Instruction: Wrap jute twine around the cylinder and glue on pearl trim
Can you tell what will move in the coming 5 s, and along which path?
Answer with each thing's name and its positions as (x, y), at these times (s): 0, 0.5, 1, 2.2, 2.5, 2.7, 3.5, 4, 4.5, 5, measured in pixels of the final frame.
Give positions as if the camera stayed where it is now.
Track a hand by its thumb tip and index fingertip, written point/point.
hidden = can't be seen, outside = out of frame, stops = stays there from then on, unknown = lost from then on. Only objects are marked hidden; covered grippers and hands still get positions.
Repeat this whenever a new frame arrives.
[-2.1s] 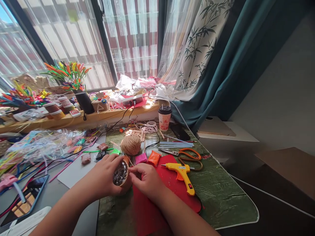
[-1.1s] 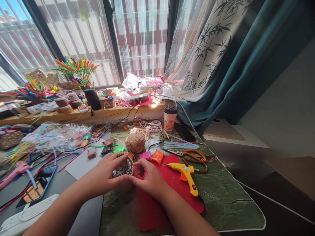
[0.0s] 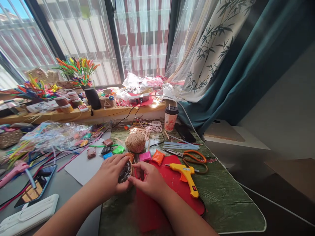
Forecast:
twine-wrapped cylinder: (125, 173) (126, 174) (124, 176) (125, 173) (120, 177) (119, 177) (115, 174) (115, 174) (117, 175) (120, 175)
yellow hot glue gun: (187, 174) (187, 174) (187, 174) (187, 174) (187, 174) (187, 174) (187, 174) (187, 174) (184, 174) (167, 173)
left hand: (128, 179)/(131, 159) (128, 179)/(133, 161) (127, 178)/(133, 163) (124, 179)/(132, 157) (112, 184)/(129, 161) (111, 184)/(127, 159) (102, 182)/(123, 155) (98, 182)/(123, 158) (99, 178)/(129, 159) (101, 178)/(132, 159)
right hand: (130, 180)/(130, 171) (137, 170)/(133, 166) (132, 172)/(130, 170) (138, 168)/(138, 169) (144, 159)/(145, 161) (144, 162)/(145, 163) (144, 168)/(145, 168) (148, 168)/(145, 162) (188, 184)/(190, 184) (163, 186)/(160, 177)

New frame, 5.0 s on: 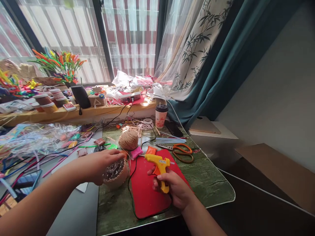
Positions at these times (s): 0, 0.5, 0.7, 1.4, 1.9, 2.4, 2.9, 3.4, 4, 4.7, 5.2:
yellow hot glue gun: (160, 165) (146, 169) (145, 169) (146, 170) (146, 172) (146, 175) (146, 176) (146, 176) (146, 178) (145, 179) (144, 181)
left hand: (96, 177)/(126, 156) (97, 178)/(126, 156) (97, 179)/(126, 156) (97, 180)/(126, 156) (96, 180)/(126, 156) (98, 181)/(126, 156) (98, 181)/(125, 156) (98, 181)/(125, 157) (99, 181)/(125, 157) (99, 181)/(125, 157) (101, 181)/(125, 158)
right hand: (157, 177)/(154, 170) (138, 169)/(136, 180) (137, 169)/(136, 180) (138, 170)/(139, 181) (139, 173)/(140, 184) (139, 176)/(141, 188) (137, 179)/(142, 190) (137, 179)/(142, 190) (136, 182)/(143, 192) (135, 183)/(143, 193) (134, 186)/(142, 197)

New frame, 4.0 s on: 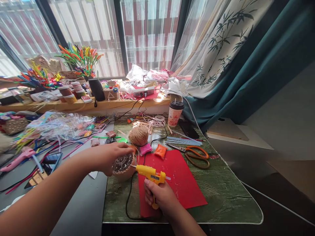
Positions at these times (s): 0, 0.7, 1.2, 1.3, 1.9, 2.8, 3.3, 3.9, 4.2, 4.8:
yellow hot glue gun: (154, 176) (153, 177) (151, 179) (151, 178) (148, 181) (193, 166) stops
jute twine strand: (138, 155) (138, 155) (138, 155) (138, 155) (138, 155) (138, 155) (136, 151) (140, 168) (139, 173) (135, 173)
right hand: (143, 178)/(149, 189) (142, 179)/(149, 190) (141, 181)/(147, 194) (141, 182)/(147, 193) (137, 186)/(144, 196) (197, 164)/(206, 160) (136, 163)/(132, 151) (142, 181)/(151, 191) (146, 182)/(148, 192) (139, 189)/(136, 195)

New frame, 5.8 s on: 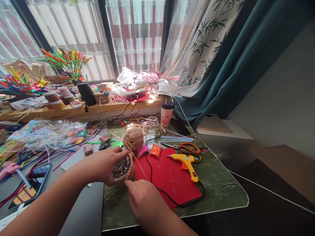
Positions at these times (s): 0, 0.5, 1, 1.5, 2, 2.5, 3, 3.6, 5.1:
twine-wrapped cylinder: (123, 169) (124, 169) (128, 167) (130, 167) (126, 172) (127, 173) (125, 176) (120, 175) (124, 176)
jute twine strand: (140, 167) (141, 166) (141, 166) (141, 167) (142, 162) (143, 162) (142, 161) (141, 160) (154, 164)
left hand: (113, 180)/(130, 154) (118, 181)/(129, 155) (126, 182)/(127, 158) (130, 182)/(125, 161) (122, 192)/(132, 151) (120, 196)/(135, 154) (113, 192)/(133, 157) (122, 145)/(120, 147) (116, 189)/(134, 157)
right hand: (133, 192)/(126, 191) (131, 188)/(127, 192) (133, 184)/(131, 192) (137, 184)/(133, 192) (138, 184)/(136, 191) (136, 183)/(135, 188) (133, 186)/(134, 186) (135, 185)/(134, 186) (190, 173)/(193, 172)

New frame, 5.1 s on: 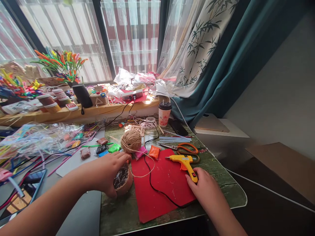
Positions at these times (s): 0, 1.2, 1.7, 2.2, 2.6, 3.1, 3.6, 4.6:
yellow hot glue gun: (186, 163) (150, 181) (150, 180) (150, 183) (151, 185) (193, 165) (190, 169) (190, 169)
jute twine strand: (143, 176) (143, 176) (143, 176) (143, 176) (143, 176) (143, 176) (143, 176) (139, 166)
left hand: (114, 194)/(132, 160) (119, 187)/(132, 162) (119, 187)/(132, 162) (120, 187)/(133, 163) (126, 184)/(132, 164) (115, 191)/(131, 162) (116, 191)/(132, 166) unknown
right hand: (189, 174)/(192, 173) (145, 188)/(144, 193) (144, 185)/(146, 193) (144, 189)/(146, 197) (144, 191)/(147, 203) (186, 166)/(181, 169) (176, 173)/(174, 170) (135, 186)/(132, 191)

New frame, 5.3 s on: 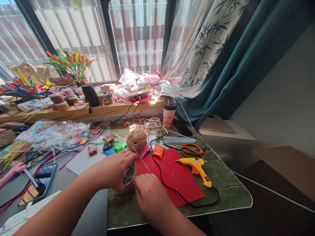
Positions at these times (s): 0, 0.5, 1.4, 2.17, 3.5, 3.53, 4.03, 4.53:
twine-wrapped cylinder: (129, 176) (131, 174) (131, 173) (128, 168) (126, 162) (126, 162) (125, 165) (127, 168)
orange-handled scissors: (185, 149) (185, 149) (184, 143) (155, 202) (140, 190) stops
jute twine strand: (145, 164) (136, 155) stops
left hand: (130, 185)/(138, 162) (132, 180)/(137, 162) (135, 177)/(135, 163) (130, 173)/(128, 159) (127, 167)/(126, 150) (127, 166)/(125, 149) (122, 173)/(127, 149) (121, 179)/(129, 152)
right hand: (139, 184)/(136, 190) (156, 170)/(151, 162) (192, 150)/(188, 144) (153, 226)/(150, 220) unknown

